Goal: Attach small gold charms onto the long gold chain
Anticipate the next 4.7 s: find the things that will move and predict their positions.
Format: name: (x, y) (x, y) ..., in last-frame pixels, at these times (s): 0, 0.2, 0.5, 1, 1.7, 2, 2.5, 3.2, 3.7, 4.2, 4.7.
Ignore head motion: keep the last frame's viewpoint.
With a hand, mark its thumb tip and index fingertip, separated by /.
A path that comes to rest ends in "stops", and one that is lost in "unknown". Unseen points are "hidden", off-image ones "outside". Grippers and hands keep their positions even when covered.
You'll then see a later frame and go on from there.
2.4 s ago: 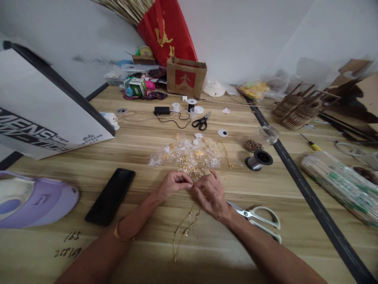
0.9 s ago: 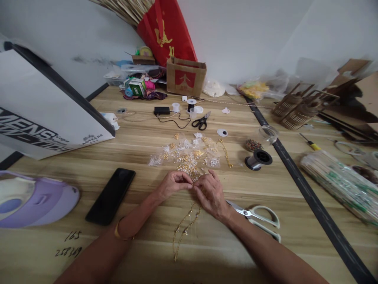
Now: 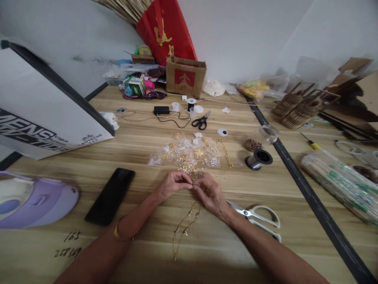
right hand: (195, 187)/(194, 188) (194, 187)/(193, 189) (195, 187)/(194, 188) (195, 185)/(192, 185) (194, 186)/(193, 186) (200, 184)/(200, 186) (194, 187)/(194, 185) (194, 186)/(194, 184) (197, 184)/(195, 185) (207, 174)/(206, 176) (211, 169)/(209, 172)

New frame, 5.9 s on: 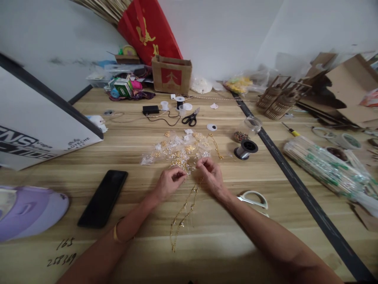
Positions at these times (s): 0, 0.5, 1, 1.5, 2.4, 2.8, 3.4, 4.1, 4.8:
right hand: (198, 164)/(198, 167) (194, 170)/(193, 172) (190, 176)/(189, 178) stops

